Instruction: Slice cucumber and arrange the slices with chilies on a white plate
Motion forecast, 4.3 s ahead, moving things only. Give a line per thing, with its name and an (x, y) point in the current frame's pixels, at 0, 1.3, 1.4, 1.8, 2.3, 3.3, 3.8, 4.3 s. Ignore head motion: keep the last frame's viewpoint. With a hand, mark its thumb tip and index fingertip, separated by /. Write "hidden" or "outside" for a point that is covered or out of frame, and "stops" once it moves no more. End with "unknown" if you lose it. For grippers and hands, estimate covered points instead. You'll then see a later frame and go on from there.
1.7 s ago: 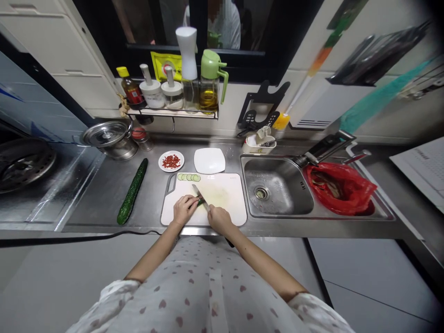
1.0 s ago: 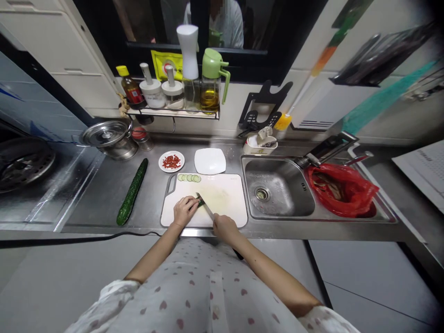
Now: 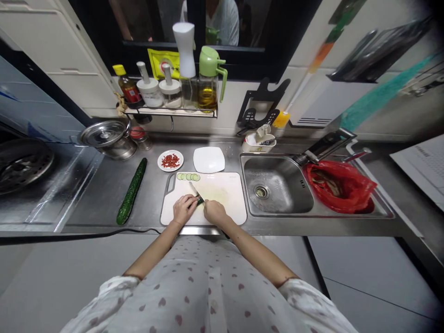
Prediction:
black-handled kitchen knife: (200, 198) (198, 196) (198, 195) (204, 205) (200, 198) (197, 196) (204, 205) (206, 208)
right hand: (208, 206)/(205, 205) (205, 204)/(203, 203) (204, 203)/(202, 202) (211, 214)/(209, 213) (207, 208)/(205, 207) (204, 205)/(202, 204) (211, 216)/(208, 215) (213, 218)/(211, 217)

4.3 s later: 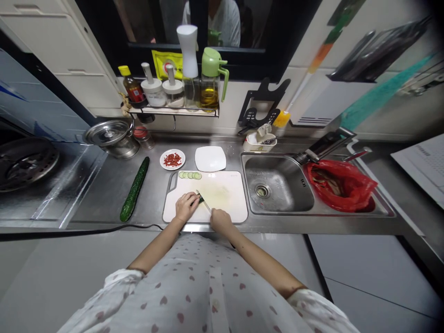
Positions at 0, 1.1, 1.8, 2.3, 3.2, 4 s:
black-handled kitchen knife: (207, 206) (203, 195) (211, 193) (217, 197) (229, 194) (227, 194)
thin cucumber slice: hidden (204, 196) (209, 190) (205, 185) (200, 177) (201, 176)
left hand: (198, 199)/(200, 197) (199, 199)/(199, 197) (196, 196)/(192, 192) (214, 192)/(213, 187) (198, 177)/(197, 176) (200, 179)/(198, 176)
right hand: (214, 216)/(212, 215) (211, 204)/(209, 203) (217, 202)/(217, 194) (220, 203)/(220, 193) (235, 203)/(236, 196) (234, 203)/(234, 196)

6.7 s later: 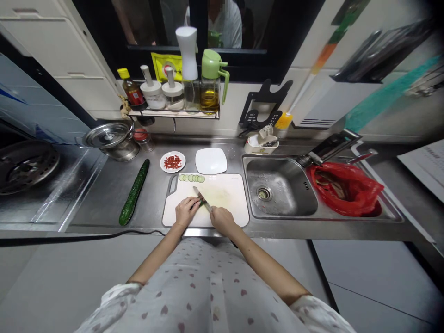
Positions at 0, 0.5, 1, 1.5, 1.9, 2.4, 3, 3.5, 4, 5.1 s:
right hand: (212, 212)/(212, 213) (217, 219)/(216, 220) (217, 219)/(215, 219) (211, 211)/(209, 211) (206, 205)/(204, 205) (212, 213)/(210, 214) (206, 206)/(203, 205) (210, 211)/(208, 212) (207, 208)/(205, 208) (213, 217)/(211, 217)

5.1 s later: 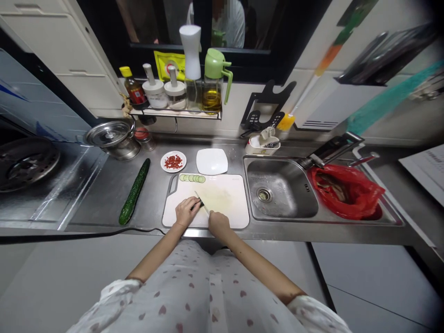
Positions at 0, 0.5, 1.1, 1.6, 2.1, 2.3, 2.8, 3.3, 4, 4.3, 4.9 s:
black-handled kitchen knife: (205, 208) (198, 196) (204, 206) (213, 217) (217, 204) (219, 205) (224, 207) (231, 207) (234, 205) (233, 204) (227, 201)
thin cucumber slice: hidden hidden hidden hidden (216, 202) (215, 199) (218, 199) (214, 192) (205, 181) stops
left hand: (199, 203)/(200, 201) (199, 203)/(200, 201) (199, 203)/(200, 201) (200, 203)/(200, 201) (197, 201)/(196, 194) (205, 200)/(203, 192) (219, 203)/(219, 196) (214, 191)/(215, 191) (202, 183)/(201, 178) (203, 182)/(202, 178) (194, 192)/(194, 190)
right hand: (213, 218)/(211, 217) (205, 206)/(203, 206) (211, 217)/(210, 215) (222, 228)/(220, 228) (225, 213)/(223, 207) (224, 213)/(224, 202) (228, 213)/(227, 202) (236, 214)/(235, 203) (241, 215)/(241, 204) (241, 214)/(240, 204) (233, 208)/(232, 206)

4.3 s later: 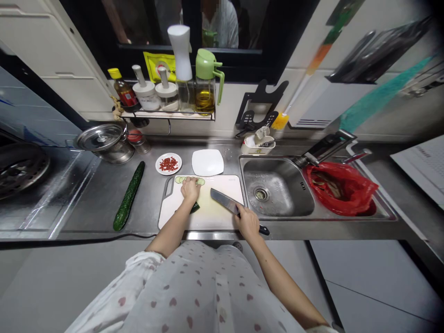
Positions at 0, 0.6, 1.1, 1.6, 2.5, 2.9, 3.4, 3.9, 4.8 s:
black-handled kitchen knife: (230, 204) (223, 202) (210, 204) (203, 206) (202, 207) (205, 213) (204, 211) (203, 208) (201, 207)
left hand: (199, 183)/(198, 180) (190, 194)/(190, 192) (192, 205)/(193, 201) (194, 207)/(197, 203) stops
right hand: (238, 215)/(237, 205) (230, 209)/(228, 207) (214, 212)/(215, 215) (209, 214)/(209, 216) (209, 218)/(209, 218) (213, 222)/(212, 223) (213, 221)/(211, 221) (209, 217)/(208, 217) (208, 217)/(206, 217)

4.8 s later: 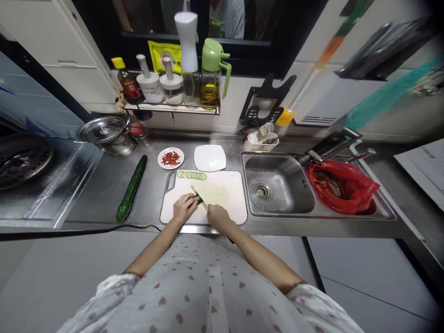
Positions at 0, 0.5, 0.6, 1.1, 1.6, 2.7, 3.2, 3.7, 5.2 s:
black-handled kitchen knife: (203, 202) (200, 197) (199, 196) (203, 202) (200, 198) (199, 197) (197, 194) (203, 202) (230, 198)
short cut cucumber piece: (196, 201) (196, 201) (196, 201) (196, 201) (195, 201) (195, 200) (196, 201) (196, 201) (185, 204)
left hand: (196, 201)/(198, 198) (196, 201)/(198, 199) (196, 201)/(198, 199) (196, 201)/(198, 199) (196, 201)/(198, 199) (196, 201)/(199, 199) (196, 201)/(198, 199) (196, 201)/(199, 198) (211, 185)/(210, 185)
right hand: (209, 211)/(208, 211) (207, 207)/(205, 207) (206, 206)/(203, 205) (211, 213)/(209, 212) (208, 208)/(205, 208) (206, 206)/(205, 207) (204, 203)/(202, 202) (211, 211)/(208, 211) (236, 211)/(237, 200)

